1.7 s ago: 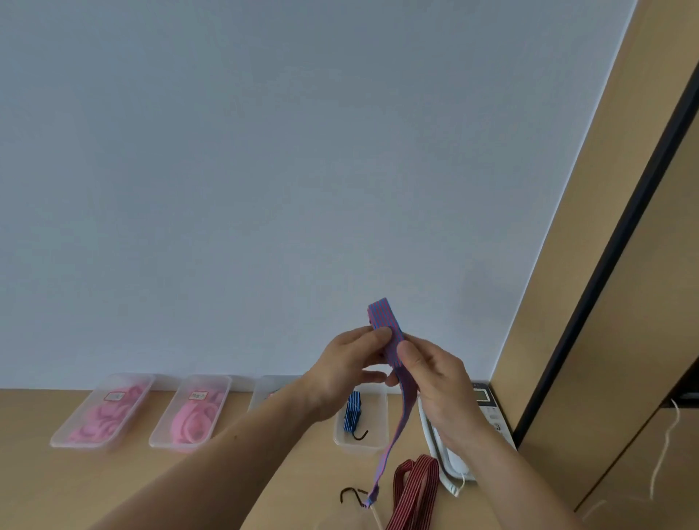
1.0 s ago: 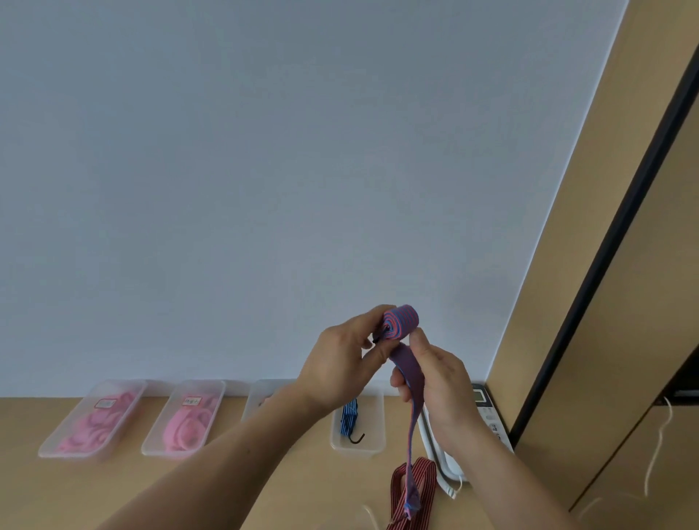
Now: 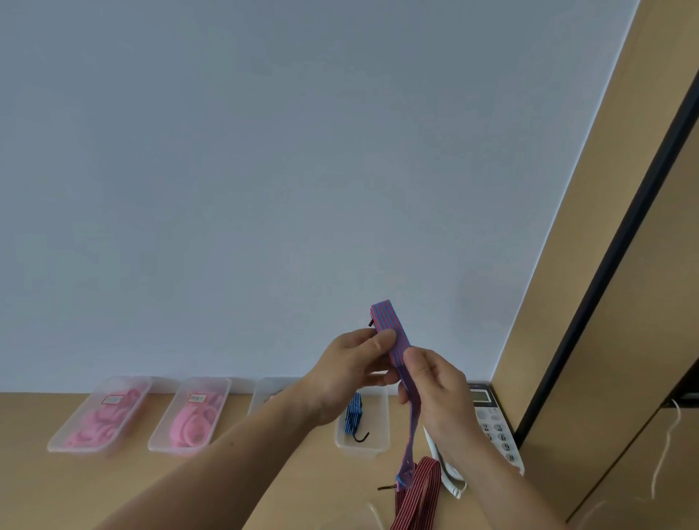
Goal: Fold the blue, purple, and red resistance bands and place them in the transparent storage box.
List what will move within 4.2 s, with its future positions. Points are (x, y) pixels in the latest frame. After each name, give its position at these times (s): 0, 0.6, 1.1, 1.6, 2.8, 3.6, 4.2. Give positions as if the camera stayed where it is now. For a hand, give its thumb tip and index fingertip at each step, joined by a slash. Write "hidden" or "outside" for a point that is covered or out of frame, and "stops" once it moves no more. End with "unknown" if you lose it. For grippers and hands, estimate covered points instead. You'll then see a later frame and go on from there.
purple striped band with hooks: (395, 340) (406, 348) (398, 338) (384, 327) (385, 339) (373, 329) (378, 338)
left hand: (393, 333)/(402, 353) (387, 352)/(394, 321) (381, 352)/(380, 319) (388, 334)/(382, 320) (384, 332)/(387, 333) (379, 342)/(367, 316) (374, 335)/(390, 336)
right hand: (407, 348)/(389, 363) (430, 331)/(397, 378) (402, 341)/(389, 359) (396, 346)/(389, 378) (384, 358)/(377, 360) (404, 345)/(395, 355) (377, 361)/(374, 350)

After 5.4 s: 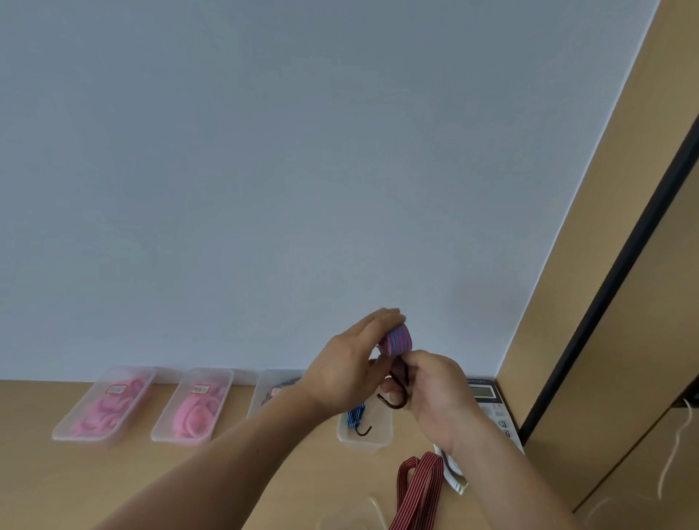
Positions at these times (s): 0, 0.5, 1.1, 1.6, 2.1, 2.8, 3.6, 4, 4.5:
purple striped band with hooks: (396, 344) (400, 349) (340, 353) (340, 372) (373, 378) (368, 389) (371, 399) (371, 404) (373, 411)
left hand: (388, 349)/(397, 313) (368, 368)/(396, 329) (332, 362)/(350, 372) (336, 383)/(355, 391) (365, 386)/(365, 402) (359, 411)/(364, 390) (359, 421)/(371, 387) (356, 419)/(368, 384) (353, 415)/(356, 376)
right hand: (398, 358)/(380, 364) (408, 338)/(389, 326) (357, 352)/(353, 330) (339, 374)/(350, 382) (376, 379)/(376, 379) (370, 418)/(372, 412) (369, 422)/(373, 401) (375, 420)/(375, 399) (378, 411)/(379, 386)

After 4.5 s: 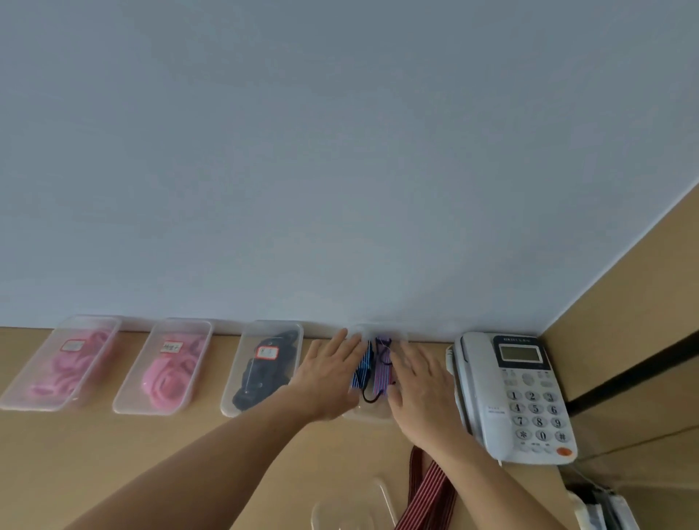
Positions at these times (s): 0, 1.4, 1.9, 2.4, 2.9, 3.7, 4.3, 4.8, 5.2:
red striped band with hooks: (427, 496) (435, 516) outside (505, 483) (482, 468) (498, 445) (494, 441) (492, 423) (494, 421)
left hand: (359, 385)/(364, 335) (386, 504)/(382, 456) (479, 473)/(475, 469) (476, 352)/(461, 376) (480, 361)/(500, 370) (461, 367)/(485, 361) (461, 367)/(464, 352) (418, 371)/(485, 322) (478, 357)/(497, 380)
right hand: (390, 382)/(392, 347) (439, 456)/(440, 433) (477, 367)/(456, 376) (479, 386)/(471, 390) (501, 401)/(462, 401) (470, 391)/(467, 427) (488, 372)/(456, 427) (491, 370)/(458, 402) (494, 385)/(475, 415)

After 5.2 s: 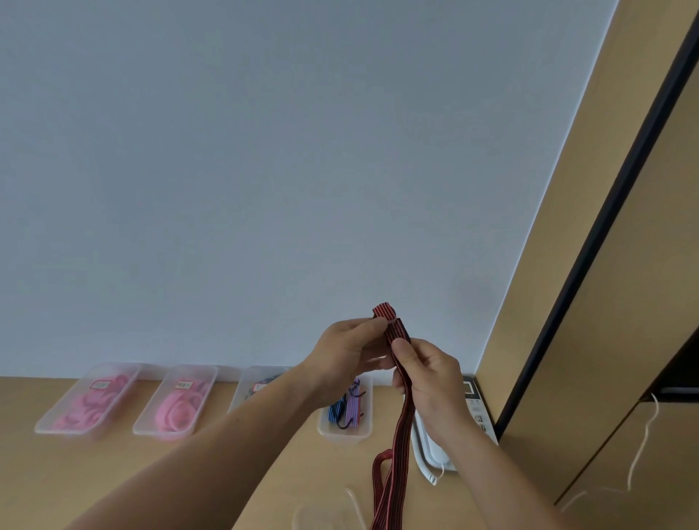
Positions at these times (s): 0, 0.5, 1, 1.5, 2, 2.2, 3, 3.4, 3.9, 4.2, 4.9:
red striped band with hooks: (405, 377) (395, 360) (405, 356) (391, 332) (404, 359) (399, 366) (390, 329) (397, 354) (396, 331) (388, 328) (397, 351)
left hand: (385, 325)/(399, 343) (374, 317)/(381, 310) (364, 333)/(394, 312) (383, 324)/(392, 322) (385, 337)/(393, 324) (369, 345)/(390, 335) (384, 327)/(389, 311) (378, 335)/(392, 320) (378, 326)/(389, 323) (388, 332)/(384, 324) (366, 344)/(385, 325)
right hand: (394, 340)/(386, 355) (394, 334)/(382, 363) (401, 320)/(384, 347) (393, 333)/(386, 361) (415, 318)/(382, 362) (401, 333)/(379, 362) (389, 339)/(389, 372) (402, 323)/(379, 359) (403, 331)/(387, 346) (395, 338)/(384, 367) (411, 322)/(378, 362)

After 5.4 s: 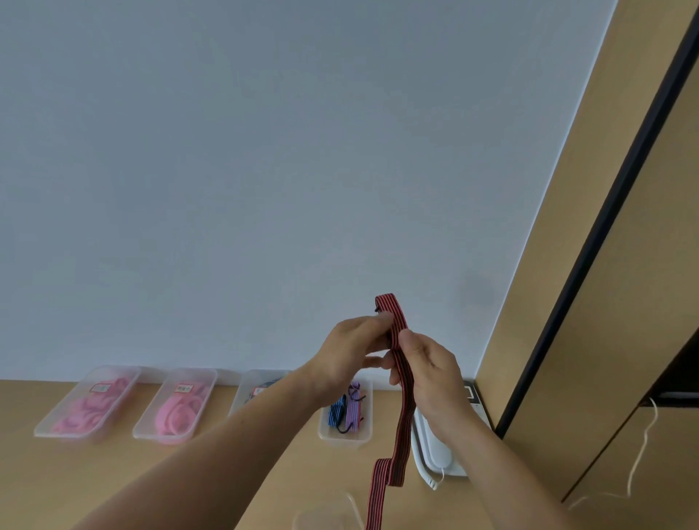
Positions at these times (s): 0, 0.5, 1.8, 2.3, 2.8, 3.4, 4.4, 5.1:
red striped band with hooks: (396, 330) (395, 320) (390, 341) (401, 329) (384, 322) (399, 355) (376, 320) (377, 313)
left hand: (392, 318)/(396, 351) (391, 328)/(396, 306) (390, 302)/(377, 327) (397, 296)/(406, 325) (385, 316)/(391, 325) (375, 347)/(397, 321) (383, 325)/(379, 310) (376, 318)/(378, 297)
right hand: (404, 327)/(385, 352) (405, 328)/(389, 357) (390, 355)/(384, 352) (404, 343)/(389, 353) (404, 330)/(384, 368) (413, 328)/(386, 374) (390, 350)/(384, 371) (387, 359)/(381, 368)

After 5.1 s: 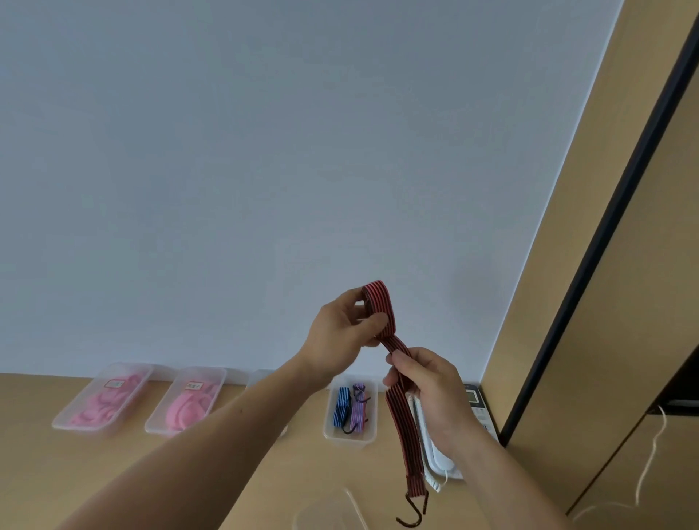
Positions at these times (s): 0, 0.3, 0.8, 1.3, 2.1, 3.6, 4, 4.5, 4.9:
red striped band with hooks: (381, 314) (377, 301) (384, 317) (392, 343) (391, 318) (386, 319) (412, 337) (413, 351) (414, 347)
left hand: (380, 318)/(382, 298) (380, 309)/(381, 286) (377, 326)/(388, 302) (372, 340)/(393, 318) (397, 318)/(393, 320) (396, 328)/(390, 307) (411, 352)/(421, 310) (384, 366)/(419, 326) (408, 351)/(401, 312)
right hand: (391, 358)/(385, 367) (391, 353)/(392, 364) (397, 340)/(385, 357) (407, 331)/(382, 359) (413, 331)/(394, 369) (391, 347)/(384, 370) (406, 358)/(388, 356) (422, 335)/(394, 333) (420, 342)/(401, 331)

